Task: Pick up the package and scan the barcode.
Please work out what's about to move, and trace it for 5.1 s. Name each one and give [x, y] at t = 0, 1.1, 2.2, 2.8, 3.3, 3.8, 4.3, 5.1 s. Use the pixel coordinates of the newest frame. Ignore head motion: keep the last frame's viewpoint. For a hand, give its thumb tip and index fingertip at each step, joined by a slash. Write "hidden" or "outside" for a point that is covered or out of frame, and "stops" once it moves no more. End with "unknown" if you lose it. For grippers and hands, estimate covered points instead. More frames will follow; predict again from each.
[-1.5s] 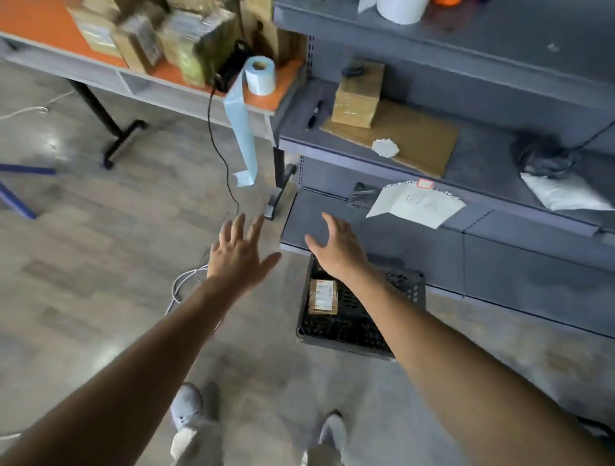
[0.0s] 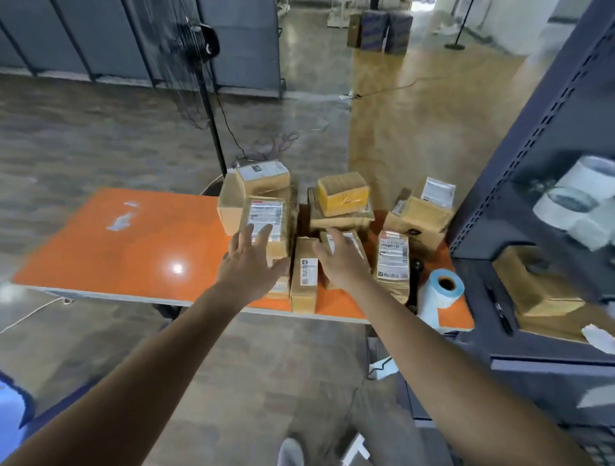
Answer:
small cardboard package with red-logo shipping label: [265, 226] [305, 201] [380, 229] [376, 218] [368, 198] [355, 199] [350, 202] [371, 214]
black corded barcode scanner: [415, 279] hidden [416, 277] [440, 251] [418, 211] [388, 200] [384, 199] [434, 251]
left hand: [287, 256]/[267, 220] [304, 215]/[296, 210] [366, 232]/[349, 226] [363, 225]/[354, 216] [357, 212]/[349, 194] [345, 216]/[340, 197] [340, 217]/[333, 203] [361, 225]/[356, 217]
right hand: [316, 240]/[327, 225] [327, 209]/[344, 219] [414, 270]/[415, 278] [433, 252]/[447, 255] [413, 210]/[413, 216] [382, 196]/[379, 207] [379, 197]/[374, 207] [428, 247]/[435, 252]

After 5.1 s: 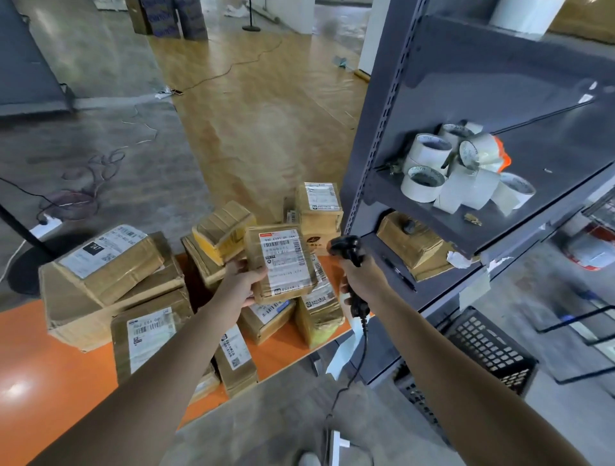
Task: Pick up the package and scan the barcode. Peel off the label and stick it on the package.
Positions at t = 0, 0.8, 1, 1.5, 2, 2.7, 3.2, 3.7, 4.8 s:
small cardboard package with red-logo shipping label: [281, 261] [269, 278] [271, 278] [267, 272] stops
black corded barcode scanner: [352, 269] [334, 280] [334, 280] stops
label roll with light blue backing strip: [359, 278] [359, 278] [359, 278] [358, 278] [369, 263] [343, 239] [332, 249] [331, 248] [333, 253]
small white sticker label: hidden hidden hidden hidden hidden [341, 226] [330, 242] [337, 241] [326, 255]
left hand: [269, 270]/[258, 261] [251, 281]/[239, 280] [252, 279]/[236, 275] [274, 272]/[262, 251] [294, 261]/[291, 243] [338, 249]/[340, 244] [319, 236]/[327, 252] [327, 241]/[326, 252] [321, 245]/[322, 257]
right hand: [342, 263]/[347, 262] [330, 291]/[334, 293] [326, 280]/[328, 274] [354, 290]/[357, 275] [374, 269]/[372, 254] [359, 258]/[350, 248] [344, 255]/[345, 234] [351, 248]/[349, 240] [340, 253]/[342, 255]

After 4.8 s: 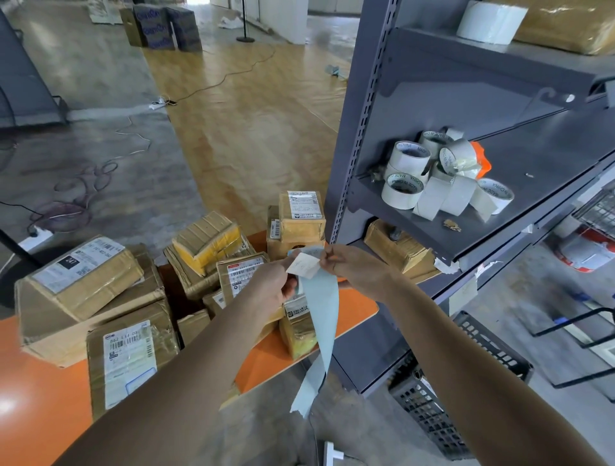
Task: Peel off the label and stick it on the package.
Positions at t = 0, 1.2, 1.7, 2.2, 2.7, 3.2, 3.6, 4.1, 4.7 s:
label roll with light blue backing strip: [309, 263] [359, 274] [343, 289] stops
small white sticker label: [304, 265] [320, 262] [317, 269] [310, 261] [271, 262] [247, 297] [247, 300] [249, 300] [254, 293]
left hand: [299, 255]/[300, 267] [306, 270]/[311, 273] [307, 273]/[307, 273] [299, 265]/[300, 267] [253, 270]/[257, 270] [232, 301]/[231, 310] [231, 309]/[218, 316] [236, 306]/[230, 305] [240, 295]/[233, 293]
right hand: [317, 262]/[319, 265] [364, 279]/[360, 256] [349, 297]/[344, 281] [333, 261]/[326, 271] [286, 262]/[284, 266] [268, 293]/[271, 299] [265, 296]/[269, 303] [257, 295]/[280, 278] [264, 284]/[274, 273]

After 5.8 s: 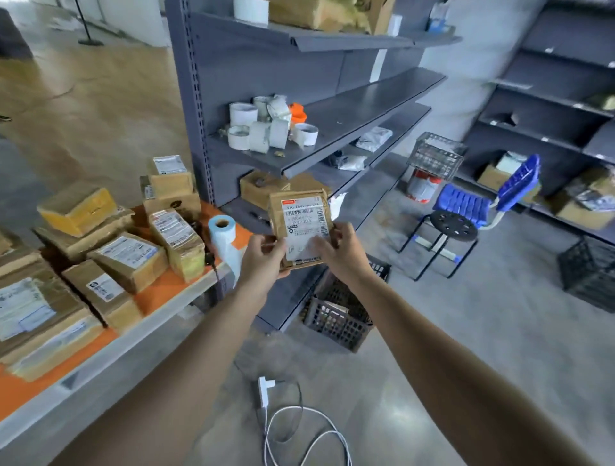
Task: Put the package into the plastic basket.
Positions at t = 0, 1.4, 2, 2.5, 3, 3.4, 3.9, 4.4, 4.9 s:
small cardboard package with red-logo shipping label: [303, 228] [393, 216] [377, 238] [348, 279] [339, 293] [340, 295] [340, 295] [340, 295] hidden
small white sticker label: [302, 247] [402, 220] [385, 239] [356, 280] [346, 292] [346, 294] [347, 296] [347, 296] hidden
left hand: [283, 237]/[277, 239] [392, 219]/[388, 223] [378, 240]/[381, 242] [354, 286]/[353, 287] [346, 293]/[347, 296] [358, 278]/[344, 275] [399, 231]/[379, 228] [397, 269]/[368, 267] [327, 332]/[281, 345]
right hand: [313, 235]/[327, 227] [403, 214]/[403, 211] [381, 234]/[381, 234] [352, 273]/[351, 273] [344, 289]/[343, 289] [355, 268]/[350, 263] [390, 223]/[378, 215] [382, 247]/[362, 234] [312, 309]/[285, 288]

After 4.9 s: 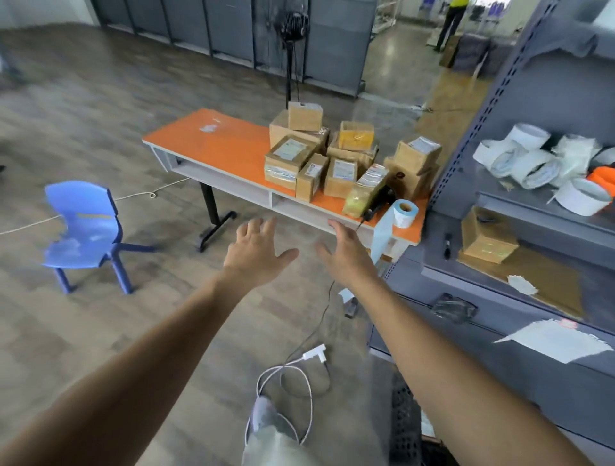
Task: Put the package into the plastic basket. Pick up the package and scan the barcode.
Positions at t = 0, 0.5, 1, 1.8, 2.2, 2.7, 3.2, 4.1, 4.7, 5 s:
black corded barcode scanner: [379, 202] [379, 202] [379, 202] hidden hidden hidden hidden [386, 200] [395, 146] [385, 117]
small cardboard package with black 247 label: [305, 116] [305, 116] [305, 116] [306, 109] [309, 102] [328, 111] [356, 137] [364, 152] [364, 141] [361, 130]
left hand: [296, 247]/[274, 215] [278, 163]/[267, 143] [299, 135]/[298, 122] [303, 112]/[302, 96] [306, 104]/[301, 95] [322, 106]/[319, 108] [350, 131]/[350, 135] [360, 143]/[358, 153] [357, 137]/[359, 141] [355, 129]/[355, 129]
right hand: [317, 240]/[329, 219] [294, 162]/[306, 156] [310, 144]/[325, 140] [314, 111]/[327, 111] [316, 101]/[323, 107] [337, 109]/[349, 113] [373, 134]/[379, 142] [390, 190]/[385, 207] [403, 142]/[391, 155] [391, 114]/[382, 126]

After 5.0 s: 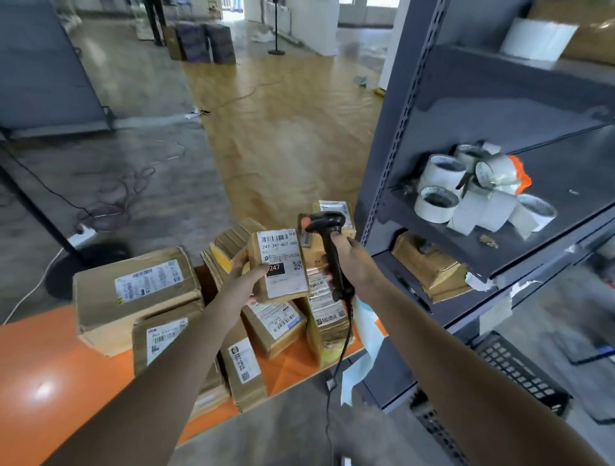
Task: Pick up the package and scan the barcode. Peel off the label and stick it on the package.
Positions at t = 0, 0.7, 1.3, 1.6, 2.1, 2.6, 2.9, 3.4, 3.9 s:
black corded barcode scanner: [332, 248] [296, 259] [311, 267] [351, 285] [349, 301] [344, 301] [345, 303] [345, 303] hidden
label roll with light blue backing strip: [373, 300] [373, 300] [373, 300] [373, 300] [373, 300] [373, 300] [370, 298] [374, 297] [367, 262]
small cardboard package with black 247 label: [280, 264] [260, 277] [268, 283] [282, 290] [280, 299] [281, 298] [283, 293] stops
left hand: [270, 267]/[258, 257] [253, 280]/[234, 266] [259, 286]/[244, 277] [269, 292]/[264, 290] [266, 299]/[260, 296] [263, 298]/[252, 290] [291, 283]/[281, 262] [337, 287]/[331, 269] [362, 267]/[350, 252]
right hand: [330, 235]/[322, 253] [293, 237]/[288, 270] [308, 247]/[304, 274] [346, 270]/[344, 289] [343, 296]/[346, 313] [347, 302]/[343, 301] [366, 300]/[364, 296] [372, 300]/[374, 296] [382, 266]/[380, 262]

